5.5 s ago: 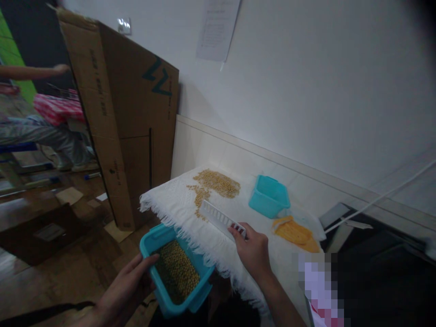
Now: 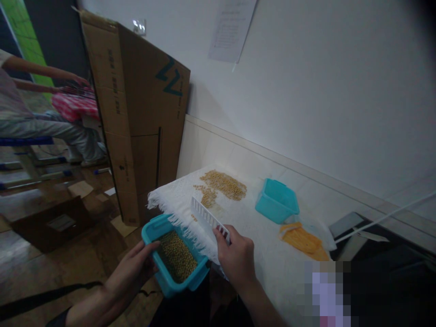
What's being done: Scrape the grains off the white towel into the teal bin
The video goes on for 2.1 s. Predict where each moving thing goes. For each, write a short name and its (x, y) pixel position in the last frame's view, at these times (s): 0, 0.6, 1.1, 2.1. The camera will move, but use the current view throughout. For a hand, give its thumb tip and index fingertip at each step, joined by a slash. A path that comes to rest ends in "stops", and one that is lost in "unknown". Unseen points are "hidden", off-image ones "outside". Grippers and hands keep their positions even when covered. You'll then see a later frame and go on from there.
white slotted plastic scraper: (210, 223) (222, 213) (221, 210) (216, 209)
right hand: (218, 225)/(214, 233) (232, 219)/(228, 224) (229, 215)/(226, 222) (223, 216)/(221, 219)

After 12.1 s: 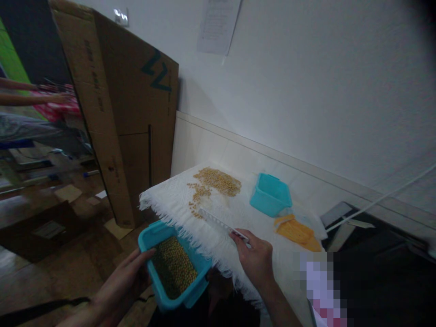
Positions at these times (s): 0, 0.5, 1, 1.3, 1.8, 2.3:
white slotted plastic scraper: (224, 227) (226, 230) (228, 235) (228, 236) (220, 243) (218, 227)
right hand: (233, 231)/(229, 233) (235, 233)/(231, 237) (237, 240)/(233, 242) (237, 241)/(233, 244) (231, 247)/(226, 249) (227, 231)/(225, 234)

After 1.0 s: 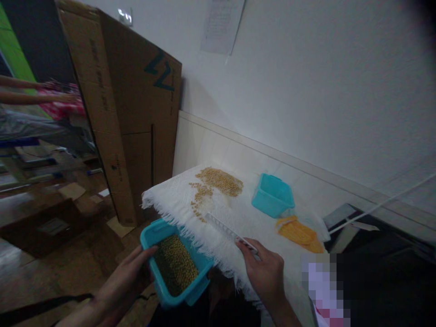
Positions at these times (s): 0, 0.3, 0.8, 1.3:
white slotted plastic scraper: (230, 234) (230, 236) (222, 243) (221, 227)
right hand: (240, 240)/(236, 242) (240, 241)/(236, 244) (233, 246)/(228, 249) (230, 231)/(227, 234)

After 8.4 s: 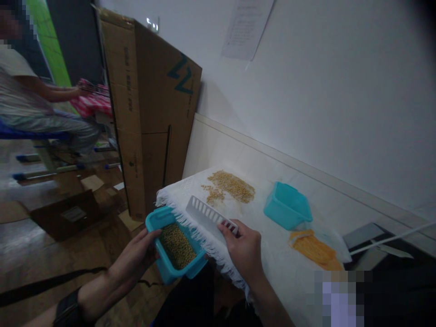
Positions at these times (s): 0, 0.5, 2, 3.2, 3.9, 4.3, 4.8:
white slotted plastic scraper: (211, 219) (228, 210) (221, 217) (212, 214) (222, 217) (241, 217) (244, 206)
right hand: (222, 222)/(219, 226) (235, 212)/(232, 217) (228, 222)/(225, 226) (221, 217)/(221, 227) (231, 217)/(232, 223) (250, 213)/(252, 219) (251, 207)/(252, 213)

